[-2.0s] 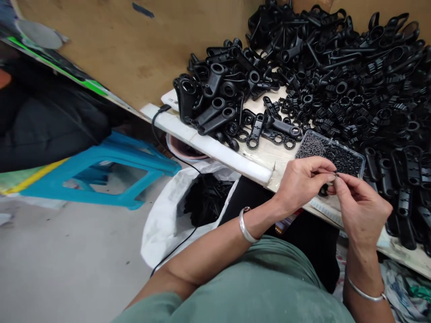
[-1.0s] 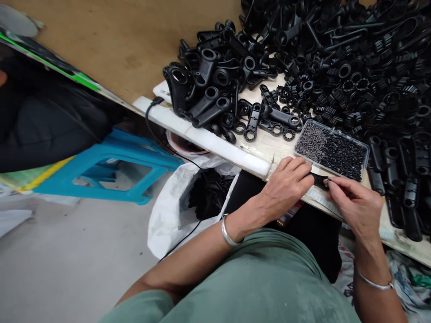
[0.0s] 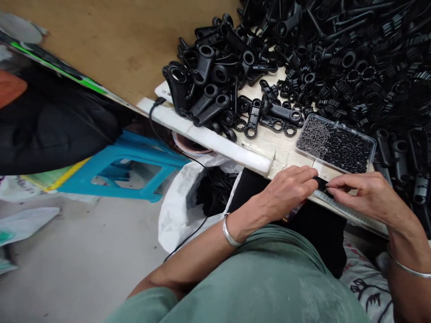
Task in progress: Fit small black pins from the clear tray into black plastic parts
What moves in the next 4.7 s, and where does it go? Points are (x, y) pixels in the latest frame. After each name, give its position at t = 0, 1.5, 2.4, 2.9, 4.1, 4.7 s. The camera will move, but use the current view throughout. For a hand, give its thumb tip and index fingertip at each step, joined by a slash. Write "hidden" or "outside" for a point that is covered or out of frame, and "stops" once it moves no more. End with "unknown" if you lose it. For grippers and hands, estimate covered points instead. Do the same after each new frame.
left hand: (312, 184)/(310, 188) (310, 184)/(312, 194) (309, 183)/(311, 195) (307, 183)/(311, 195) (311, 186)/(311, 196) (318, 191)/(322, 192)
right hand: (331, 188)/(327, 193) (334, 190)/(329, 192) (345, 192)/(344, 191) (338, 193)/(331, 196) (338, 195)/(334, 197) (331, 194)/(330, 193)

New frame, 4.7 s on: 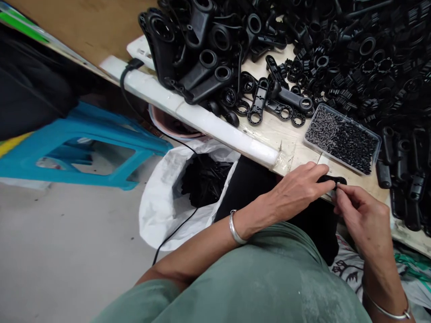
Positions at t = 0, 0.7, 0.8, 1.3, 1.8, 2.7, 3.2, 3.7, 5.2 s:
black plastic link with ring end: (330, 181) (328, 181) (329, 180) (333, 181) (341, 182) (394, 191) hidden hidden hidden
left hand: (326, 186)/(327, 188) (326, 188)/(326, 188) (326, 188)/(326, 188) (319, 179)/(333, 176) (326, 186)/(337, 182) (331, 194)/(337, 186) (298, 127)/(305, 133) (290, 95)/(296, 105) (327, 132)/(322, 142)
right hand: (336, 190)/(333, 188) (337, 186)/(333, 197) (338, 185)/(335, 199) (335, 188)/(331, 195) (345, 187)/(353, 173) (405, 188)/(411, 167) unknown

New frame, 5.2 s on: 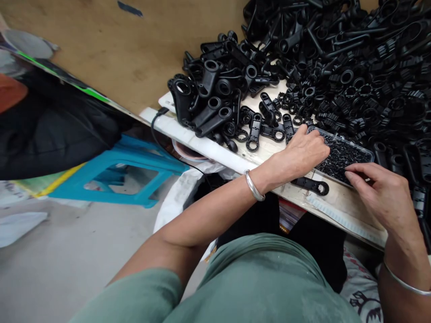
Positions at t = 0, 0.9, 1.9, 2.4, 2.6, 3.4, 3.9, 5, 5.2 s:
black plastic link with ring end: (310, 185) (310, 185) (310, 185) (310, 185) (310, 185) (310, 185) (313, 188) (317, 192) (317, 194)
left hand: (317, 151)/(314, 160) (319, 156)/(327, 157) (334, 162)/(333, 159) (331, 165)/(327, 157) (334, 169)/(328, 161) (331, 173)/(332, 174) (313, 185)/(319, 184) (311, 193)/(315, 191) (312, 194)/(317, 191)
right hand: (349, 172)/(344, 172) (337, 172)/(338, 168) (335, 167)/(336, 162) (335, 167)/(335, 164) (336, 172)/(334, 168) (334, 175)/(334, 172) (333, 184)/(333, 183) (334, 193)/(332, 193) (335, 199)/(332, 200)

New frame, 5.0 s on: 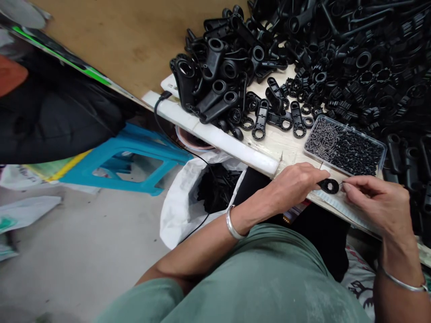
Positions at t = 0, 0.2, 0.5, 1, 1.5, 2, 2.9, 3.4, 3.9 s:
black plastic link with ring end: (325, 184) (325, 185) (323, 185) (324, 186) (322, 186) (322, 185) (322, 185) (332, 185) (334, 184)
left hand: (318, 185)/(322, 183) (318, 186)/(324, 183) (321, 186)/(332, 176) (315, 185)/(331, 181) (319, 185)/(328, 188) (318, 186)/(329, 187) (321, 186)/(327, 181) (330, 191)/(336, 185) (328, 191)/(337, 186)
right hand: (343, 186)/(340, 185) (343, 191)/(340, 193) (339, 191)/(336, 193) (330, 192)/(329, 194) (328, 189)/(329, 197) (329, 190)/(328, 200) (331, 189)/(330, 190) (334, 187)/(347, 176) (330, 185)/(342, 175)

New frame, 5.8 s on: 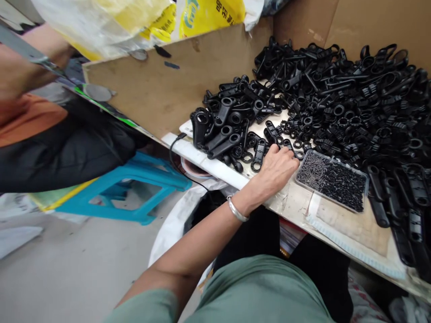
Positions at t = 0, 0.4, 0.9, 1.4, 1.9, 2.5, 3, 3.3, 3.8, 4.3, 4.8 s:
black plastic link with ring end: (288, 146) (306, 166) (313, 203) (320, 215) (322, 216) (326, 221) (327, 222) (321, 216) stops
left hand: (295, 162)/(290, 170) (302, 189)/(304, 189) (323, 226)/(319, 222) (310, 212)/(314, 206) (315, 216)/(316, 210) (316, 218)/(321, 213) (316, 218)/(323, 216) (312, 215)/(314, 214) (312, 197)/(309, 202) (320, 172)/(319, 184) (342, 175)/(340, 184)

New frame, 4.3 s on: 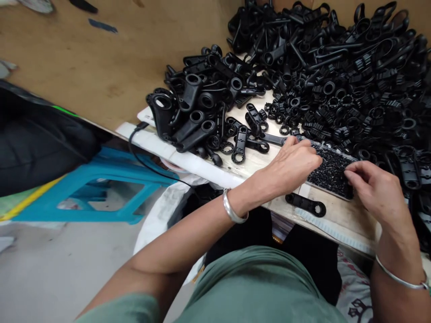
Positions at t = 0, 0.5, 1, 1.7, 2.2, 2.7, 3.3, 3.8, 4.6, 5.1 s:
left hand: (309, 160)/(308, 174) (332, 162)/(330, 172) (325, 162)/(330, 165) (325, 175)/(332, 176) (322, 177)/(324, 182) (312, 165)/(311, 170) (319, 186)/(325, 188) (327, 197)/(330, 196) (323, 197)/(327, 195) (323, 197)/(326, 195)
right hand: (345, 172)/(342, 174) (353, 188)/(351, 186) (354, 192)/(352, 186) (329, 184)/(326, 180) (323, 183)/(320, 184) (321, 180)/(321, 180) (328, 195)/(327, 187) (332, 200)/(332, 192) (328, 200)/(330, 193) (325, 199)/(327, 192)

